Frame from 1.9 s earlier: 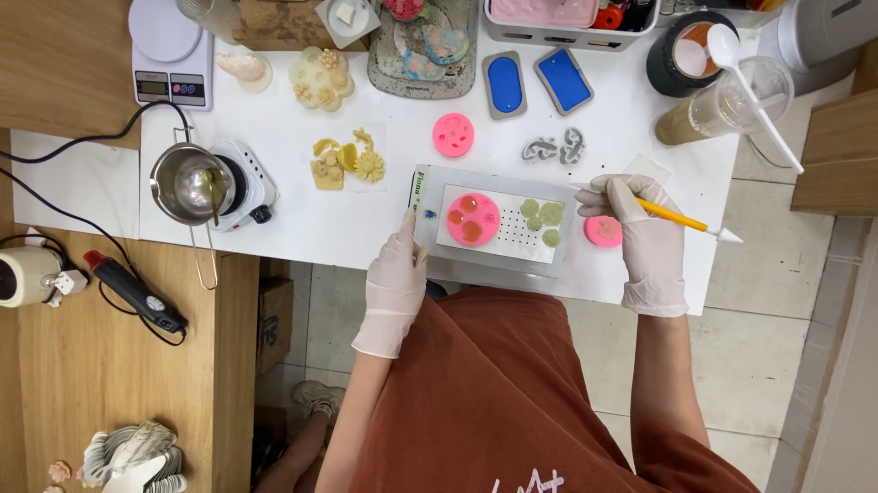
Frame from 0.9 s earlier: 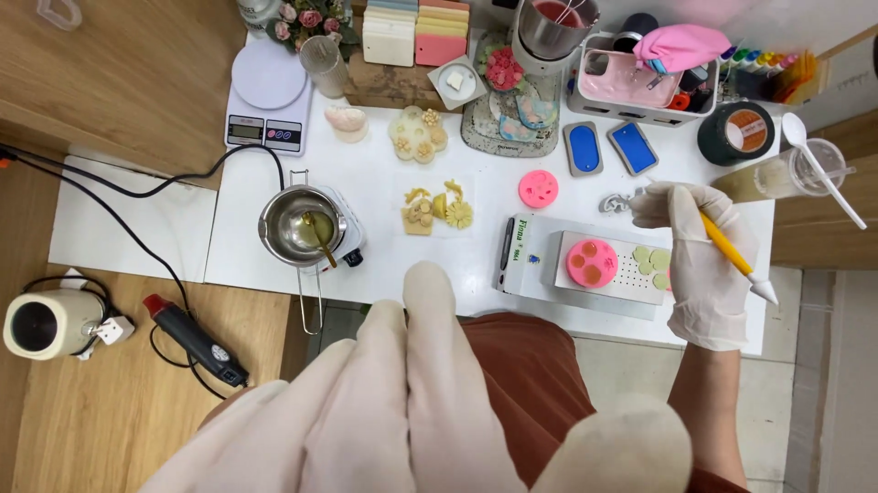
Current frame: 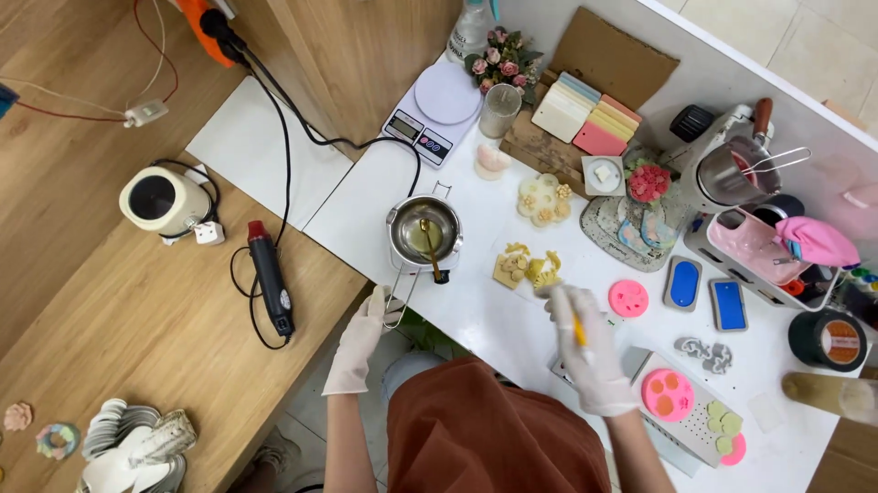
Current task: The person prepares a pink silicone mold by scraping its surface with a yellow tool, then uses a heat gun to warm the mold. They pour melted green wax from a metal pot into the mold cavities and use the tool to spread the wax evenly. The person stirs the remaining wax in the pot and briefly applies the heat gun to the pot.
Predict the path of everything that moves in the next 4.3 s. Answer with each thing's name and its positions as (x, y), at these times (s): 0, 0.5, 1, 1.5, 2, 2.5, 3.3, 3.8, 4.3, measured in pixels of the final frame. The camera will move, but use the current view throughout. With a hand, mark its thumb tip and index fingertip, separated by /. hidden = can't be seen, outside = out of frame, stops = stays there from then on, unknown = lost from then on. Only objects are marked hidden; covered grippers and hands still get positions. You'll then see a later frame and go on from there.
yellow craft tool with white tip: (578, 330) (557, 307) (607, 284) (593, 278) (587, 277) stops
steel melting pot with wire handle: (424, 230) (424, 230) (424, 230) (424, 230) (424, 230) (424, 230) (424, 230) (424, 230) (443, 218)
small gold spoon: (431, 245) (431, 245) (431, 245) (431, 245) (431, 245) (431, 245) (431, 245) (431, 245) (447, 215)
left hand: (380, 289)/(388, 290) (392, 283)/(413, 287) (389, 268)/(413, 279) (414, 267)/(440, 281) (417, 267)/(442, 282) (420, 267)/(447, 286) (430, 269)/(452, 278) (441, 275)/(465, 287) (439, 278)/(463, 286)
right hand: (552, 296)/(540, 299) (538, 302)/(540, 325) (594, 285)/(602, 303) (582, 280)/(595, 296) (577, 279)/(591, 294) (577, 282)/(589, 293) (581, 256)/(598, 262) (477, 270)/(476, 248) (455, 234)/(458, 230)

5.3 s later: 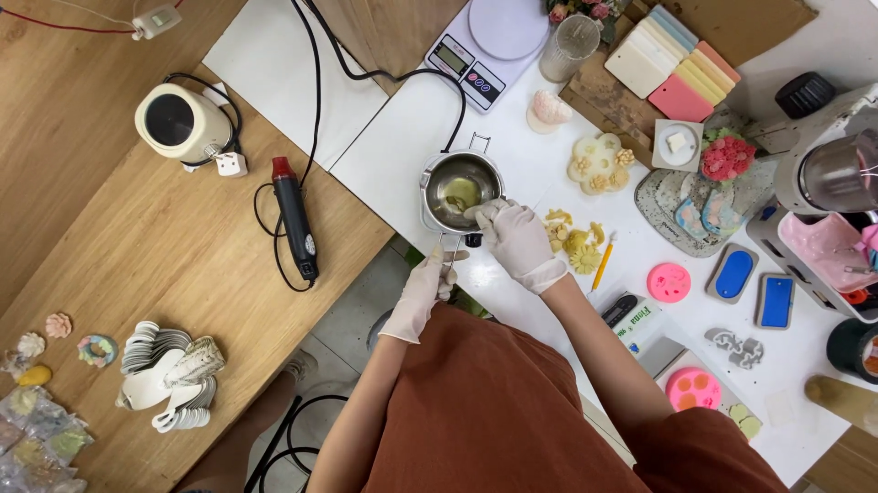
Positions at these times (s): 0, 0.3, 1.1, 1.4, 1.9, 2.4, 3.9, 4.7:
steel melting pot with wire handle: (462, 192) (461, 198) (455, 209) (453, 207) (457, 205) stops
small gold spoon: (466, 210) (480, 211) (468, 193) (471, 203) (475, 206) (478, 198) (473, 197) (484, 194)
right hand: (483, 213)/(476, 216) (493, 195)/(487, 205) (490, 176)/(484, 189) (488, 176)/(484, 191) (486, 177)/(490, 190) (485, 169)/(483, 189) (483, 166)/(479, 185) (483, 160)/(482, 179)

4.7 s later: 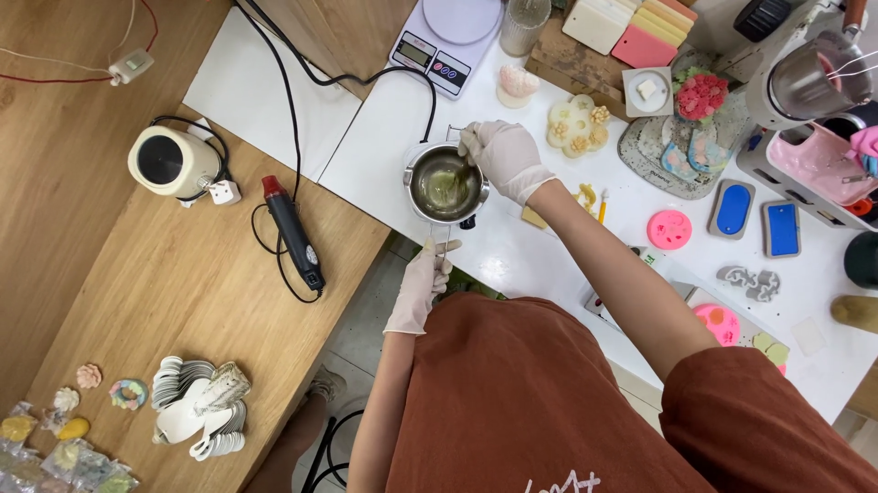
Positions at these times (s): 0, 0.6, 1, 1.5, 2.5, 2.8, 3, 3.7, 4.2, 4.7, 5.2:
steel melting pot with wire handle: (446, 183) (446, 184) (449, 184) (448, 186) (447, 190) (448, 190) (448, 188) (433, 188) (426, 192) (423, 194) (419, 196)
small gold spoon: (464, 170) (462, 173) (461, 176) (458, 170) (462, 179) (461, 181) (467, 159) (470, 177) (460, 177) (450, 184) (443, 182)
right hand: (460, 139)/(463, 159) (459, 147)/(464, 169) (454, 150)/(458, 168) (459, 147)/(465, 165) (463, 164)/(472, 173) (466, 161)/(473, 165) (474, 140)/(470, 154) (480, 178)/(471, 183) (464, 172)/(464, 175) (457, 178)/(454, 186) (451, 182)/(449, 184)

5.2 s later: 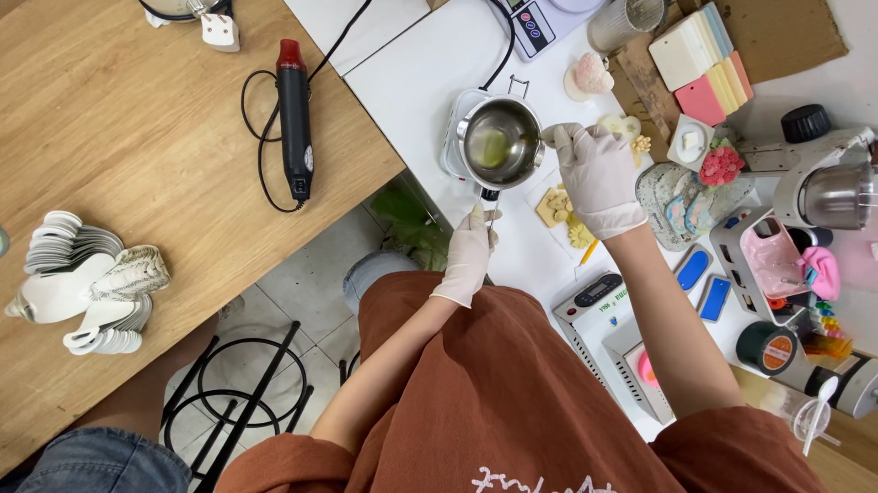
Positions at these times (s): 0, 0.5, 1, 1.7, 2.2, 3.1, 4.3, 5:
small gold spoon: (538, 138) (532, 128) (539, 127) (546, 118) stops
black heat gun with red nozzle: (294, 122) (294, 122) (294, 122) (300, 106) (373, 148) (585, 74) (568, 100) (551, 114)
left hand: (479, 203)/(503, 218) (482, 203)/(506, 216) (471, 200)/(477, 207) (322, 143)/(294, 146) (377, 182)/(321, 117) (477, 226)/(444, 192) (384, 126)/(404, 119) (378, 133)/(397, 127)
right hand: (557, 142)/(550, 144) (553, 124)/(543, 135) (554, 130)/(537, 136) (555, 144)/(593, 111) (430, 184)/(429, 116) (633, 5)/outside (578, 54)/(617, 25) (563, 76)/(599, 58)

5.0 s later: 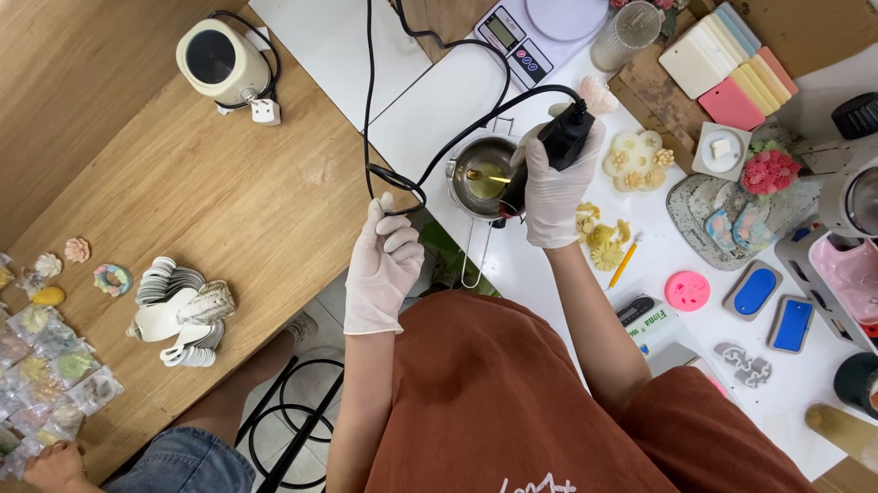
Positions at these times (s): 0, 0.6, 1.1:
black heat gun with red nozzle: (546, 156) (550, 140) (529, 127)
right hand: (529, 135)/(561, 114) (528, 112)/(561, 92) (505, 103)/(533, 83)

